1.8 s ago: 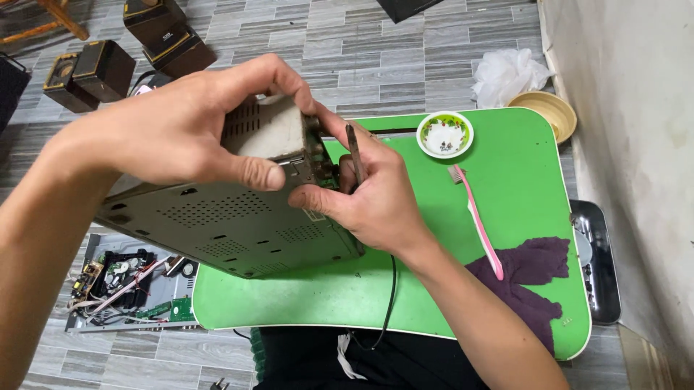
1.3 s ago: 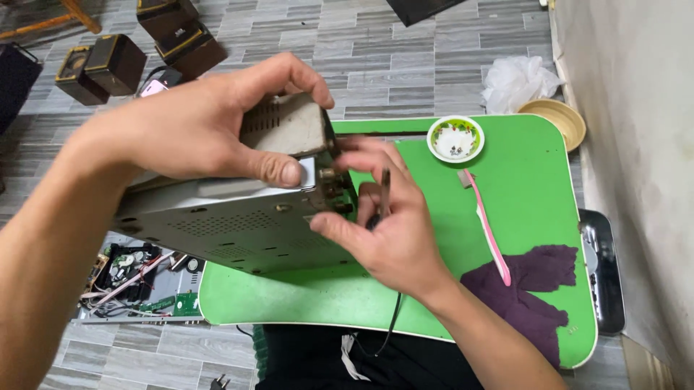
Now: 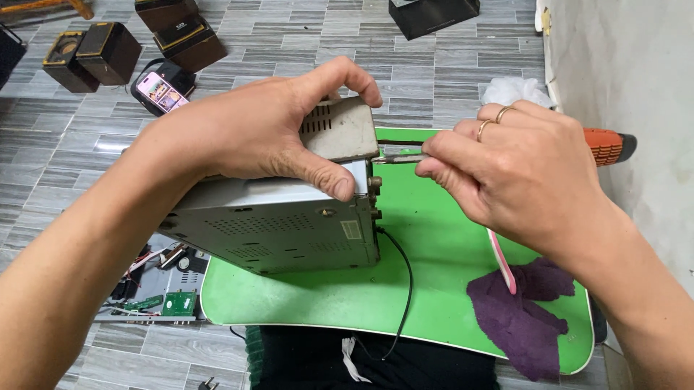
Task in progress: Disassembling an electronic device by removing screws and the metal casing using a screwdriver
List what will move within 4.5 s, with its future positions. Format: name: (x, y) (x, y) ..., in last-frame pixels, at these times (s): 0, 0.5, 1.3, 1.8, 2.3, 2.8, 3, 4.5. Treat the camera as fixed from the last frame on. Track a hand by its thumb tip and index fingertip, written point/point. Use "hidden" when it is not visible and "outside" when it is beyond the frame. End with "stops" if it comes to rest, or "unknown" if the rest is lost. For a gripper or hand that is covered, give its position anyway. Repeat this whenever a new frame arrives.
metal-cased electronic device: (284, 204) (278, 202) (264, 217) (273, 227) (265, 224) (255, 223) (268, 218) (268, 219)
orange and black screwdriver: (520, 152) (523, 138) (520, 154) (496, 168) (490, 180) (485, 168) (500, 172) (500, 183)
left hand: (347, 206)/(369, 103) (353, 204)/(367, 106) (386, 168)/(388, 165) (395, 175)/(389, 174) (392, 172)/(392, 174) (396, 179)/(402, 161) (378, 165)/(406, 131) (382, 152)/(407, 117)
right hand: (422, 151)/(446, 153) (419, 143)/(442, 145) (412, 149)/(425, 145) (494, 186)/(518, 171) (505, 180)/(516, 204) (485, 172)/(523, 148) (537, 182)/(526, 147) (522, 183)/(497, 157)

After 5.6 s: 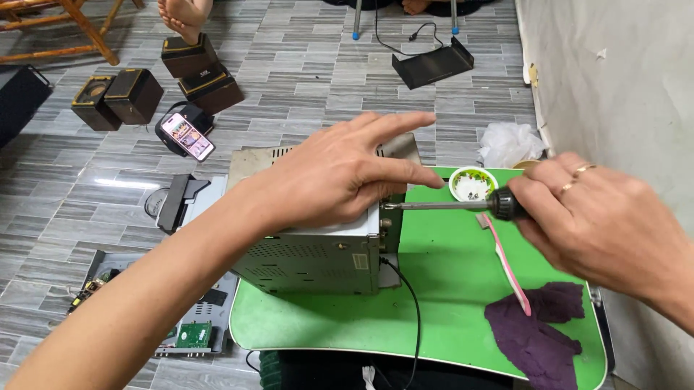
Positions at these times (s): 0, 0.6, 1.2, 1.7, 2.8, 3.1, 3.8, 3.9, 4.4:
metal-cased electronic device: (304, 230) (293, 236) stops
left hand: (393, 185)/(434, 183) (405, 211)/(412, 205) (406, 202)/(413, 197) (422, 214)/(425, 189) (408, 200)/(420, 194) (402, 199)/(421, 190) (411, 168)/(424, 174) (400, 160)/(416, 159) (371, 167)/(383, 155)
right hand: (524, 198)/(523, 180) (508, 223)/(516, 186) (526, 247)/(544, 176) (511, 206)/(537, 166) (550, 202)/(526, 220) (554, 208)/(556, 181) (502, 205)/(524, 156) (508, 197)/(519, 164) (510, 185)/(526, 179)

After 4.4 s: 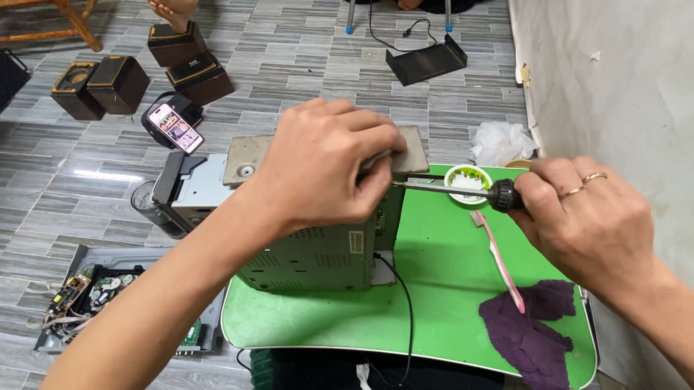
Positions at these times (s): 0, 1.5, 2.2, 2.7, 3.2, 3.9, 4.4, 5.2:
metal-cased electronic device: (298, 225) (299, 216) (304, 211) (307, 213) (321, 212) (334, 210) (336, 212) (359, 207)
orange and black screwdriver: (503, 195) (443, 179) (500, 180) (443, 254) hidden hidden (391, 292) (391, 292)
left hand: (380, 159)/(392, 147) (386, 152)/(383, 138) (392, 166)/(383, 138) (370, 188)/(359, 137) (256, 270)/(221, 208) (289, 261)/(267, 231) (299, 265)/(278, 236) (326, 264)/(281, 226)
right hand: (513, 181)/(530, 176) (412, 184)/(414, 192) (479, 191)/(492, 189) (425, 253)/(446, 209) (425, 206)/(416, 196) (374, 263)/(393, 212) (379, 255)/(395, 214) (419, 260)/(431, 180)

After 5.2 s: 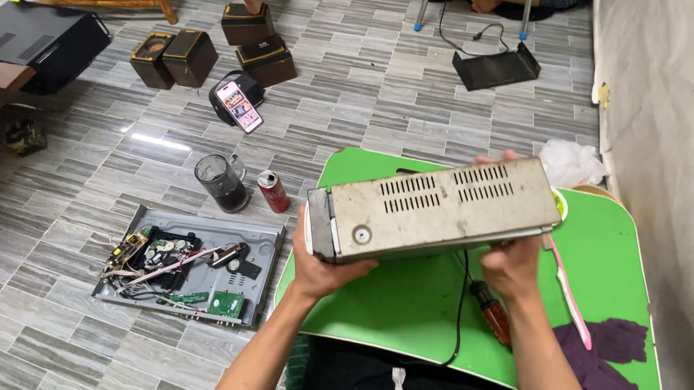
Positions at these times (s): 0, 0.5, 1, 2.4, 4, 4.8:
metal-cased electronic device: (432, 211) (431, 210) (431, 212) (424, 241) (210, 213) (390, 285)
left hand: (386, 262)/(349, 218) (378, 263)/(342, 215) (382, 260)/(339, 209) (361, 264)/(343, 229) unknown
right hand: (491, 275)/(512, 194) (378, 255)/(355, 195) (370, 249)/(352, 186) (619, 235)/(497, 185) (243, 306)/(253, 269) (496, 325)/(505, 299)

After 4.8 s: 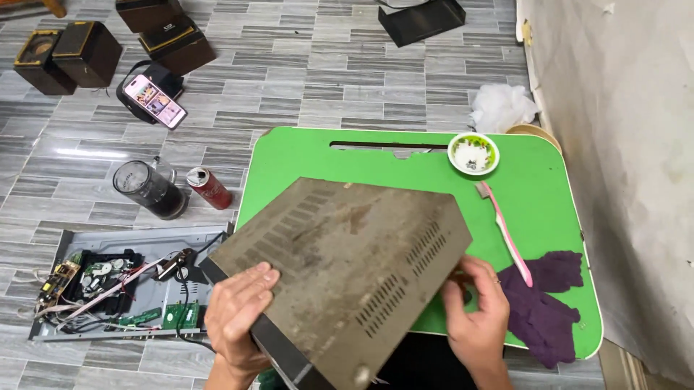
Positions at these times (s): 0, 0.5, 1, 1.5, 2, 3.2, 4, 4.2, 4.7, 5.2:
metal-cased electronic device: (336, 276) (348, 270) (318, 265) (313, 251) (322, 260) (329, 210) (322, 218) stops
orange and black screwdriver: (410, 286) (410, 286) (410, 286) (410, 286) (436, 242) (486, 216) (446, 229) (441, 229) (459, 232) (468, 324)
left hand: (289, 315)/(267, 302) (296, 308)/(281, 302) (284, 297)/(280, 305) (272, 283)/(260, 283) (310, 296)/(310, 303) (325, 260)/(342, 230) (381, 209)/(391, 174) (296, 172)/(274, 144) (273, 180)/(257, 147) (447, 378)/(450, 370)
right hand: (449, 290)/(453, 263) (504, 258)/(477, 213) (448, 273)/(432, 252) (404, 288)/(404, 276) (458, 263)/(460, 257) (442, 255)/(447, 256) (444, 266)/(449, 258) (445, 267)/(449, 260) (446, 274)/(449, 274) (458, 386)/(466, 385)

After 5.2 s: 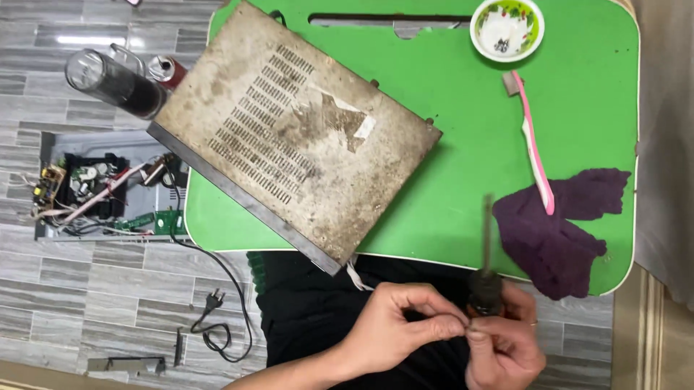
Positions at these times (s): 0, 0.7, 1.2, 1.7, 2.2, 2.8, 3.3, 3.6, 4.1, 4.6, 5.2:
orange and black screwdriver: (486, 288) (489, 310) (529, 322) (584, 249) (521, 320) (484, 326) (440, 309) (434, 301) (433, 291) (429, 298) (434, 303)
small metal screw: hidden hidden hidden hidden (443, 269) (402, 280) (367, 254) (363, 248) (362, 246) hidden hidden
left hand: (455, 326)/(460, 317) (400, 271)/(402, 270) (429, 287)/(428, 283) (532, 32)/(537, 33) (427, 261)/(436, 259) (393, 277)/(400, 274) (365, 262)/(373, 256) (363, 259)/(372, 252) (388, 268)/(401, 257) (390, 267)/(398, 263) (394, 271)/(404, 266)
right hand: (469, 325)/(479, 325) (504, 345)/(503, 310) (550, 351)/(548, 317) (593, 283)/(608, 254) (537, 357)/(543, 322) (497, 358)/(499, 331) (451, 337)/(454, 313) (446, 331)/(448, 304) (443, 319)/(445, 299) (468, 336)/(465, 302) (467, 328)/(449, 310)

